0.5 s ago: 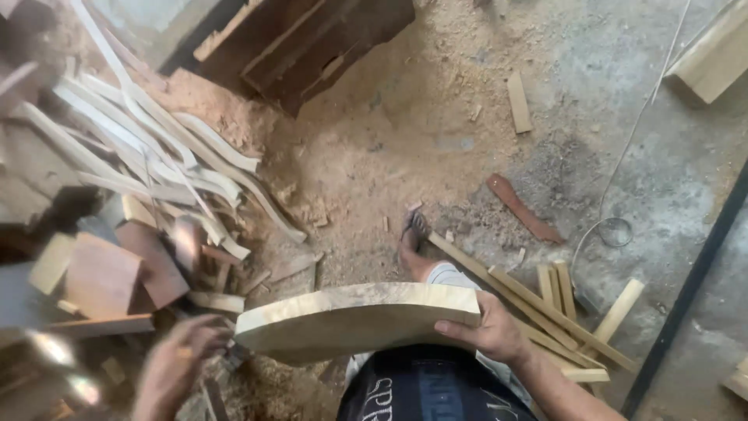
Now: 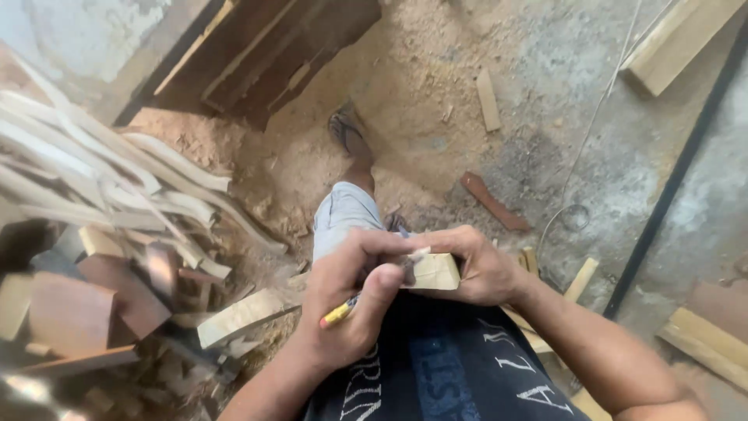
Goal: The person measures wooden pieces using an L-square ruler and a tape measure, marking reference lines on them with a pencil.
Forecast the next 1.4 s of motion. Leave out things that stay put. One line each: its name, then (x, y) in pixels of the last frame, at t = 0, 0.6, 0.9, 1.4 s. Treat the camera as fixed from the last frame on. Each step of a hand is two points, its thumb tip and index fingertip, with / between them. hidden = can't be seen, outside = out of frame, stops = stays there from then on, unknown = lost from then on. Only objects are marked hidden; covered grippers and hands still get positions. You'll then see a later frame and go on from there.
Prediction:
yellow pencil: (356, 302) (387, 303) (386, 304) (374, 296)
left hand: (398, 258)/(405, 252) (427, 258)/(413, 284) (428, 260)/(403, 292) (419, 251)/(395, 287)

